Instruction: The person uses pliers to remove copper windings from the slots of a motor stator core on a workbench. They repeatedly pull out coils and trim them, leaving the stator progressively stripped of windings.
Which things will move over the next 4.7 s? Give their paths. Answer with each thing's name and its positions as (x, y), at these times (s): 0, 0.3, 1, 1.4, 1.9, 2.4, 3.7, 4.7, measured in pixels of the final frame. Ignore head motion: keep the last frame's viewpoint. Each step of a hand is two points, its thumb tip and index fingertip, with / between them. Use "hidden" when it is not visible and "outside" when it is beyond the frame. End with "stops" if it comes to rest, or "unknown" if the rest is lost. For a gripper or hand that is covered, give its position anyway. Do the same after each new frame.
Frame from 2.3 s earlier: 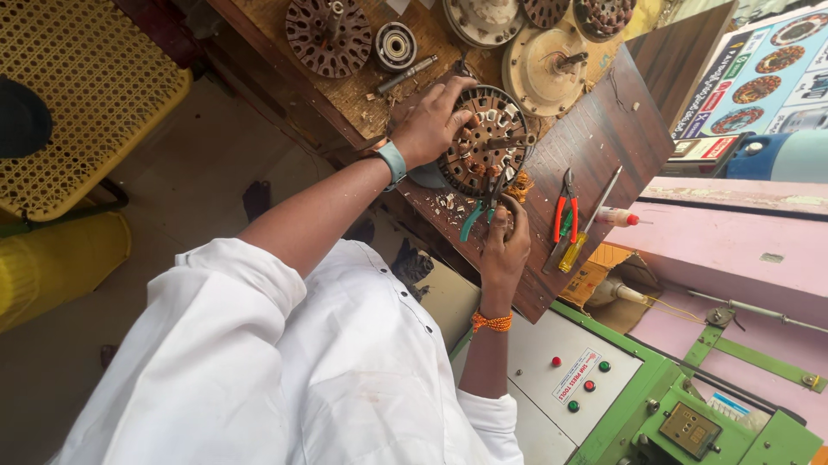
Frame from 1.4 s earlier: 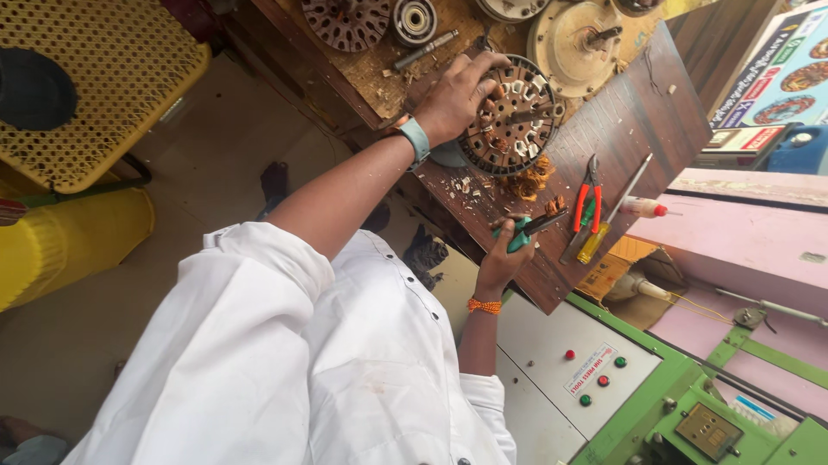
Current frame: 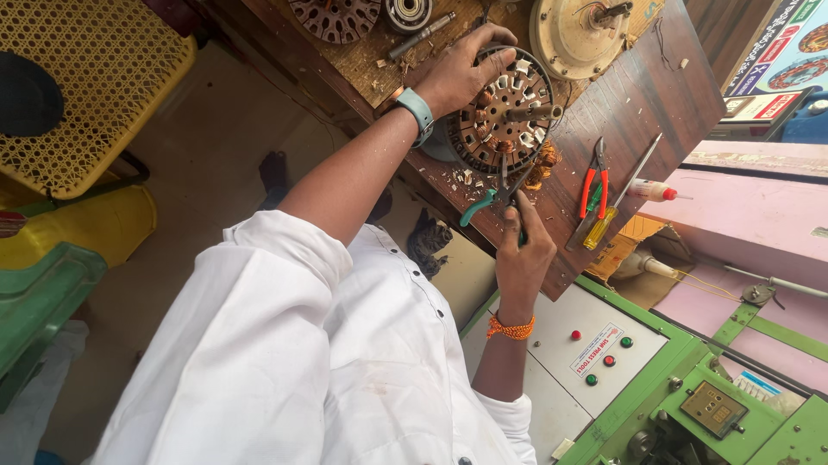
green-handled pliers: (501, 198) (503, 186) (512, 223) (531, 203) (527, 206) (498, 203) (511, 184) (506, 201)
copper winding coil: (507, 151) (509, 147) (536, 197) (535, 176) hidden hidden hidden hidden
left hand: (510, 55)/(512, 47) (510, 57)/(512, 43) (514, 67)/(513, 19) (516, 64)/(514, 10) (484, 60)/(484, 39) (513, 49)/(514, 44) (519, 53)/outside (506, 38)/(499, 33)
right hand: (511, 209)/(522, 189) (497, 188)/(517, 174) (494, 217)/(493, 213) (529, 199)/(528, 206) (542, 220)/(538, 210) (502, 209)/(517, 200) (495, 180)/(501, 178) (508, 212)/(523, 187)

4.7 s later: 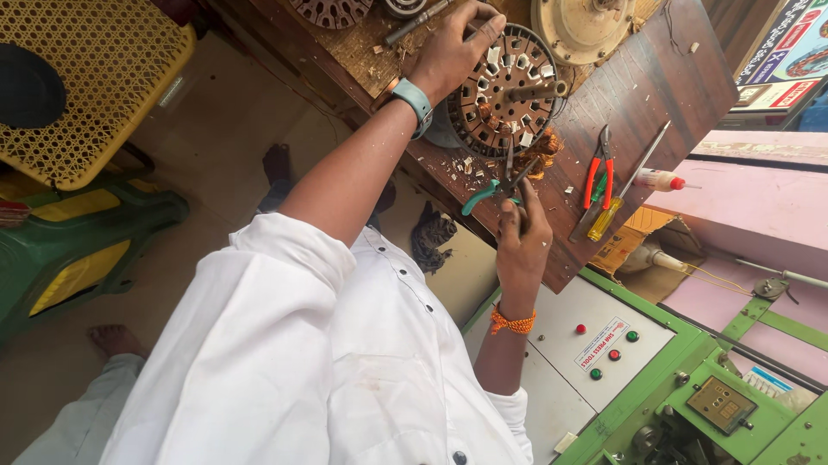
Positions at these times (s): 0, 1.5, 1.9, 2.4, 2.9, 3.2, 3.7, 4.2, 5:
green-handled pliers: (505, 189) (516, 181) (526, 190) (505, 191) (500, 171) (498, 176) (521, 200) (533, 198) (501, 178)
left hand: (505, 20)/(498, 16) (516, 25)/outside (495, 35)/outside (515, 24)/(508, 12) (520, 41)/(522, 36) (520, 43)/(521, 36) (520, 36)/outside (516, 24)/(511, 19) (518, 43)/(521, 38)
right hand: (506, 200)/(523, 175) (499, 174)/(501, 173) (520, 187)/(526, 190) (507, 205)/(524, 181) (496, 173)/(520, 155) (486, 174)/(488, 175) (517, 183)/(515, 196) (538, 219)/(549, 198) (495, 177)/(494, 181)

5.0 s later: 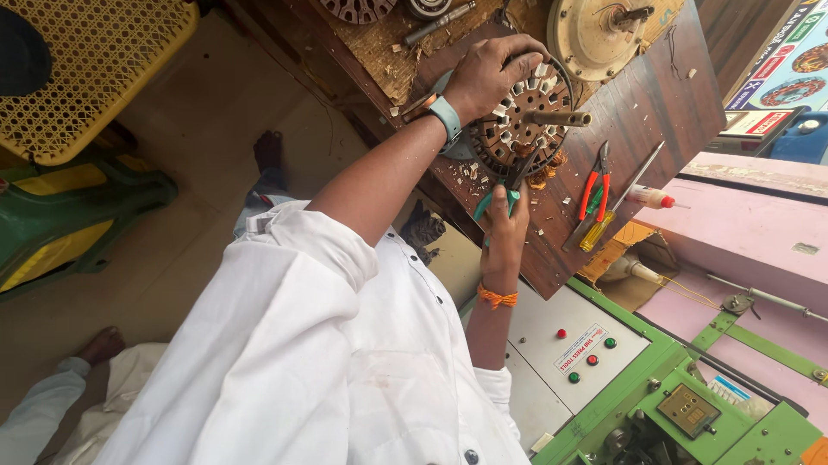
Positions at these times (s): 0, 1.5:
green-handled pliers: (510, 187) (541, 233)
left hand: (539, 57)/(541, 52) (557, 93)/(570, 70)
right hand: (504, 186)/(501, 189) (552, 240)/(556, 236)

